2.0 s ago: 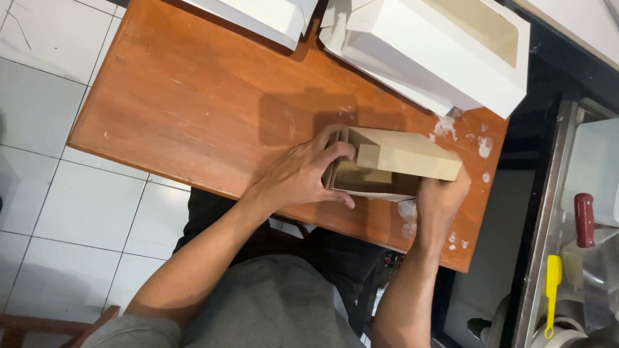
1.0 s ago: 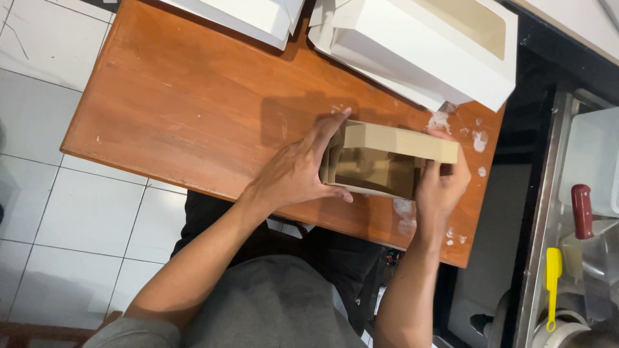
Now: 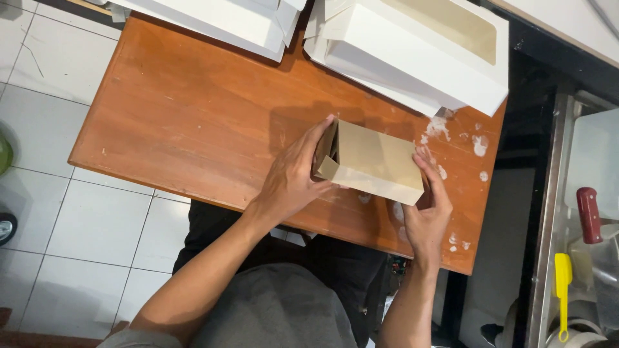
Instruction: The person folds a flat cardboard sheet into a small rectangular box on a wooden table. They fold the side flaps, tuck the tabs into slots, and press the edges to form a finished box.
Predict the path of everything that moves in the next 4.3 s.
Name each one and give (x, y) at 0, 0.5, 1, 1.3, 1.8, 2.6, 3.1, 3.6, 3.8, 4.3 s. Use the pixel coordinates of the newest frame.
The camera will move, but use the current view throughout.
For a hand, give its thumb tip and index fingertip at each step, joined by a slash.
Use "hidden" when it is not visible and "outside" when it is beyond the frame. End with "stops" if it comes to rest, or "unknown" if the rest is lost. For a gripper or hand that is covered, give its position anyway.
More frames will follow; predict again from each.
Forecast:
small brown cardboard box: (372, 161) (371, 164) (370, 163) (373, 160) (374, 157) (378, 154) (384, 158) (387, 155) stops
left hand: (347, 187)/(334, 113) (348, 182)/(338, 126) (350, 184)/(343, 125) (350, 187)/(344, 126) (350, 190)/(349, 131) (354, 183)/(350, 129) (340, 173)/(344, 135) (352, 175)/(347, 156) (363, 182)/(354, 157) (349, 167)/(344, 142)
right hand: (397, 181)/(417, 159) (392, 203)/(414, 166) (378, 214)/(403, 172) (398, 196)/(413, 171) (403, 190)/(419, 167) (394, 195)/(417, 170) (409, 193)/(429, 169) stops

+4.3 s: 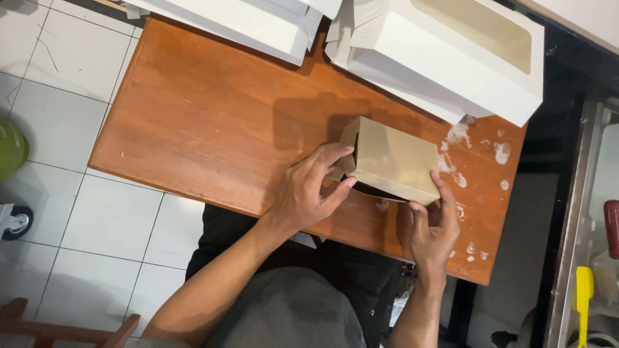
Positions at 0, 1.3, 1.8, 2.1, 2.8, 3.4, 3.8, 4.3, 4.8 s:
small brown cardboard box: (393, 160) (398, 158) (397, 156) (403, 162) (402, 157) (403, 150) (399, 144) (393, 140) (396, 145)
left hand: (356, 177)/(352, 151) (357, 176)/(368, 143) (355, 176)/(373, 129) (367, 187)/(379, 136) (360, 187)/(375, 124) (366, 190)/(369, 114) (361, 196)/(358, 110) (351, 196)/(371, 131) (350, 195)/(353, 122)
right hand: (417, 203)/(441, 178) (430, 200)/(446, 172) (420, 204)/(441, 176) (421, 197)/(438, 180) (456, 172)/(463, 141) (479, 144)/(456, 113) (485, 132)/(447, 114) (465, 128)/(448, 111) (469, 149)/(459, 120)

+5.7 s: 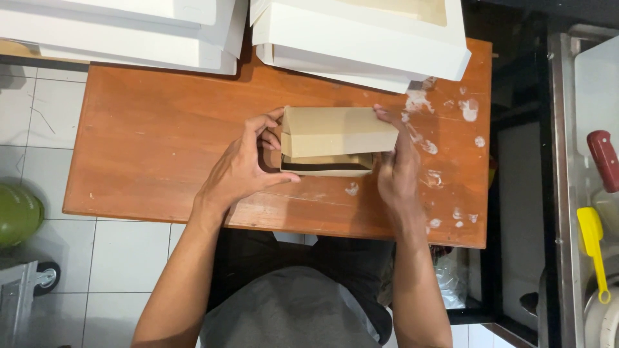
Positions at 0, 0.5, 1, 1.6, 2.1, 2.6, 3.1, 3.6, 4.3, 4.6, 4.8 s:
small brown cardboard box: (335, 139) (328, 148) (332, 147) (325, 149) (323, 145) (322, 149) (321, 149) (320, 150) (320, 151) stops
left hand: (294, 182)/(274, 124) (296, 182)/(288, 113) (301, 182)/(276, 135) (296, 182)/(275, 167) (288, 180)/(276, 166) (281, 173)/(278, 163) (282, 174)/(277, 166) (284, 176)/(279, 169) (283, 174)/(280, 174) (279, 173)/(278, 173) (278, 172)/(275, 156)
right hand: (385, 141)/(379, 113) (375, 169)/(371, 138) (380, 173)/(378, 143) (357, 186)/(366, 152) (296, 184)/(289, 149) (291, 178)/(293, 155) (289, 174)/(292, 160) (289, 174)/(295, 158) (299, 173)/(294, 157) (301, 176)/(297, 155) (296, 181)/(298, 154)

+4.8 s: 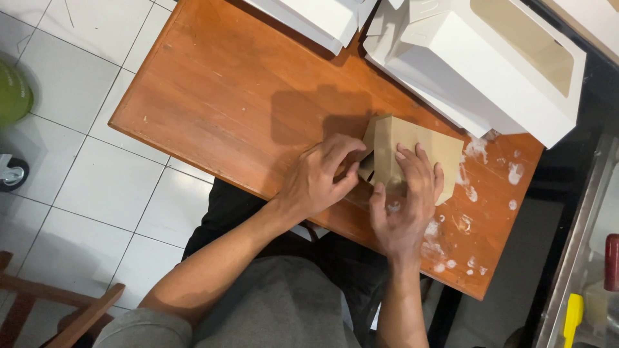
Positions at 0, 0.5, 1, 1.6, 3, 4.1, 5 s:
small brown cardboard box: (412, 159) (413, 160) (421, 158) (424, 160) (438, 161) (426, 164) (420, 160)
left hand: (358, 163)/(366, 147) (375, 172)/(409, 152) (393, 161)/(410, 145) (390, 154)/(404, 142) (393, 163)/(422, 140) (381, 168)/(393, 150) (371, 170)/(378, 143)
right hand: (378, 179)/(397, 155) (385, 182)/(408, 156) (404, 172)/(417, 153) (422, 163)/(409, 163) (490, 193)/(504, 170) (440, 199)/(467, 182) (431, 204)/(456, 184)

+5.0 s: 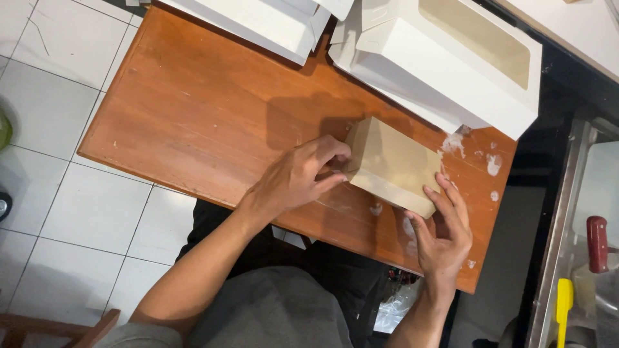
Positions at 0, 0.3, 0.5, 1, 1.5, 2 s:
small brown cardboard box: (393, 167) (392, 165) (388, 160) (383, 160) (381, 164) (382, 165)
left hand: (347, 181)/(350, 155) (346, 174)/(341, 158) (345, 161)/(335, 151) (337, 157)/(332, 155) (339, 158)/(332, 159) (333, 159)/(352, 149)
right hand: (408, 209)/(429, 188) (410, 209)/(426, 188) (402, 205)/(421, 184) (400, 207)/(415, 189) (400, 210)/(414, 192) (396, 212)/(409, 195)

